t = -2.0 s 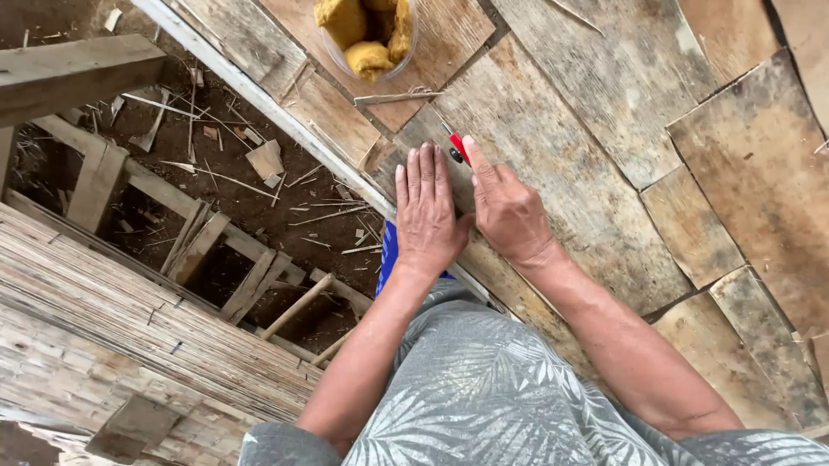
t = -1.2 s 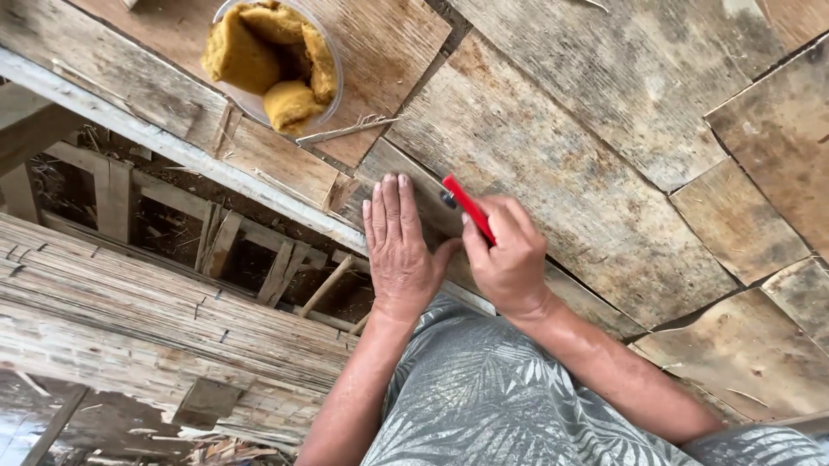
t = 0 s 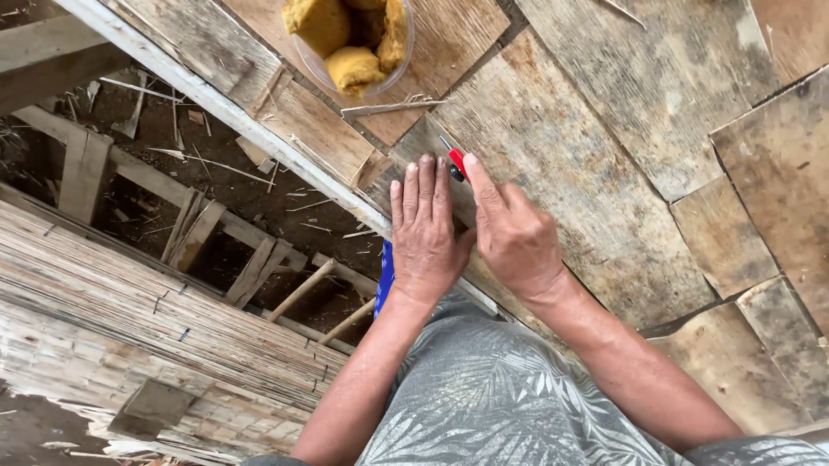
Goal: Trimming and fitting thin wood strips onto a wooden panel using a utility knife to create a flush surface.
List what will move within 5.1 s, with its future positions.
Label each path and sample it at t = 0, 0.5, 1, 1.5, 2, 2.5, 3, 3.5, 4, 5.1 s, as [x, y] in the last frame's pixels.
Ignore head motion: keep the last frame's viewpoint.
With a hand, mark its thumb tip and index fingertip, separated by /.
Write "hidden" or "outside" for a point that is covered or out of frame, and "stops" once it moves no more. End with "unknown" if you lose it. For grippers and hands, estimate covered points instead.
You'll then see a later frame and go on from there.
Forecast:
red utility knife: [457, 160] [455, 164] [487, 198] [518, 232] [549, 266] [517, 185] [545, 193] [540, 294] [579, 326] [586, 314]
left hand: [475, 239]/[441, 163] [473, 226]/[439, 164] [482, 239]/[440, 158] [481, 235]/[440, 157] [480, 234]/[437, 158] [487, 240]/[448, 162] [484, 238]/[445, 162] [484, 247]/[452, 161] [485, 243]/[469, 164] [456, 188]/[459, 156]
right hand: [481, 202]/[470, 161] [483, 203]/[464, 162] [509, 235]/[497, 192] [543, 267]/[530, 230] [572, 302]/[556, 271] [504, 202]/[513, 188] [522, 213]/[532, 211] [527, 293]/[540, 285] [571, 322]/[582, 326] [575, 315]/[585, 320]

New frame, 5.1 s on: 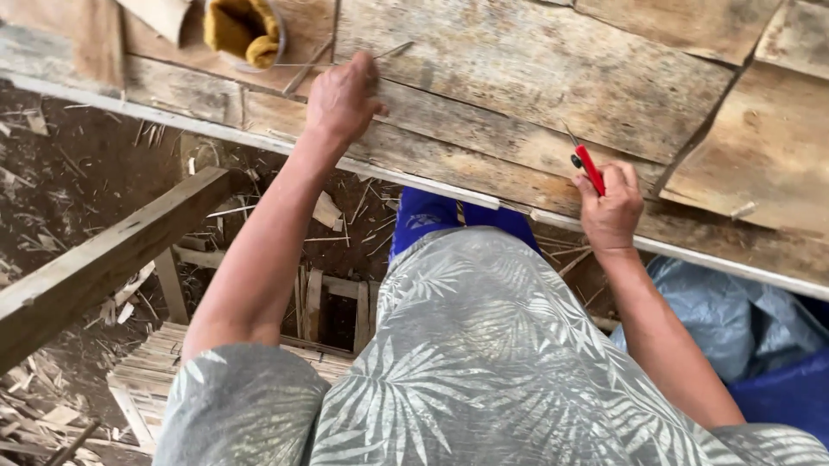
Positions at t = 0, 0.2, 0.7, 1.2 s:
red utility knife: [588, 167] [592, 168] [579, 169] [568, 165]
left hand: [390, 108]/[372, 80] [376, 95]/[377, 80] [406, 115]/[379, 80] [397, 106]/[377, 82]
right hand: [576, 173]/[592, 176] [580, 173]/[598, 172] [575, 173]/[592, 173] [559, 176]/[568, 158]

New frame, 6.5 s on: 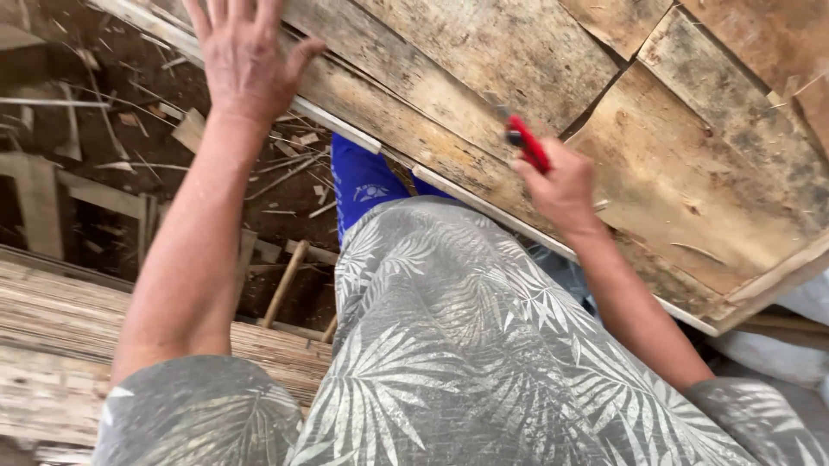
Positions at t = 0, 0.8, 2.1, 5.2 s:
red utility knife: [526, 142] [436, 134] [452, 183] [465, 142]
narrow grey veneer strip: [402, 71] [359, 44] [387, 44] [387, 44]
right hand: [513, 161]/[522, 169] [438, 135]/[443, 128] [459, 198]/[469, 194] [490, 160]/[468, 138]

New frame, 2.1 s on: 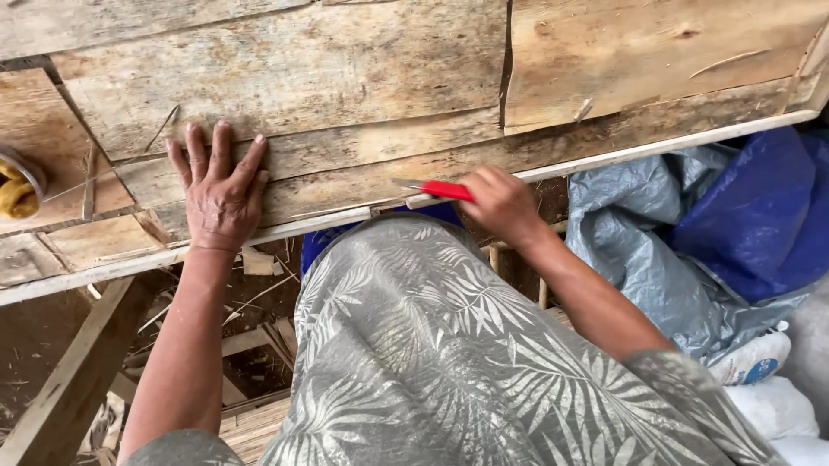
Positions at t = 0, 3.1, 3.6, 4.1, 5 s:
red utility knife: [444, 190] [426, 165] [464, 160] [549, 157] [442, 204]
right hand: [459, 196]/[464, 189] [455, 165]/[425, 161] [491, 162]/[471, 157] [548, 170]/[546, 154] [452, 206]/[446, 203]

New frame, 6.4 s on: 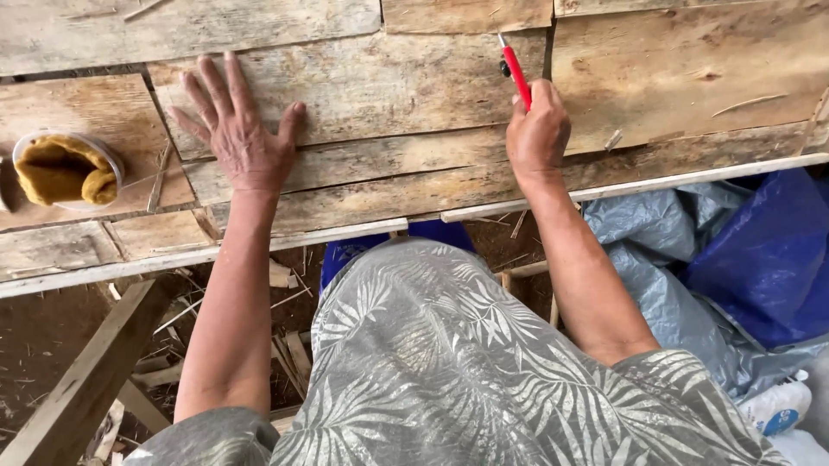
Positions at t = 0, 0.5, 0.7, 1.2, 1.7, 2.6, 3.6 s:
red utility knife: [516, 74] [509, 70] [518, 64] [516, 60] [527, 66] [462, 103] [480, 148]
left hand: [300, 107]/[224, 54] [292, 115]/[174, 78] [286, 115]/[174, 79] [286, 116]/[178, 77] [291, 111]/[174, 82] [285, 108]/[172, 78] [278, 113]/[183, 81]
right hand: [517, 95]/[524, 97] [507, 95]/[517, 93] [513, 88]/[522, 90] [510, 85]/[520, 88] [521, 94]/[528, 90] [470, 132]/[459, 92] [489, 153]/[489, 153]

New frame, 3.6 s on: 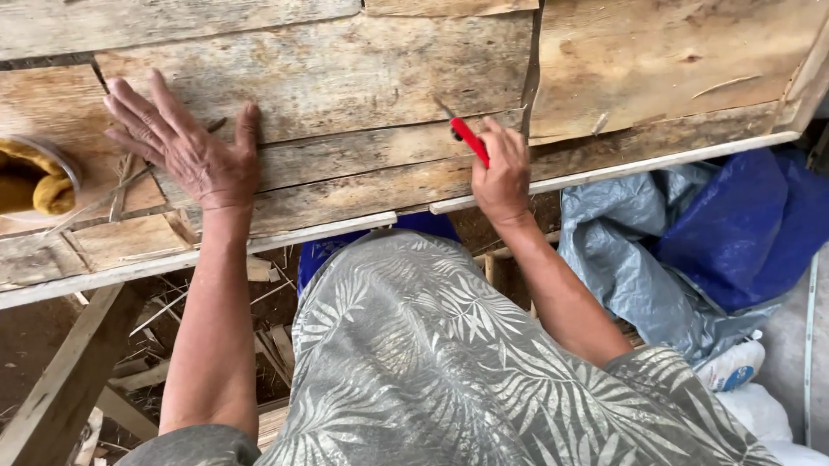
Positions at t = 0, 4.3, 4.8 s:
red utility knife: [469, 138] [555, 152] [590, 155]
right hand: [478, 143]/[478, 143] [587, 158]/[565, 152] [596, 163]/[593, 149]

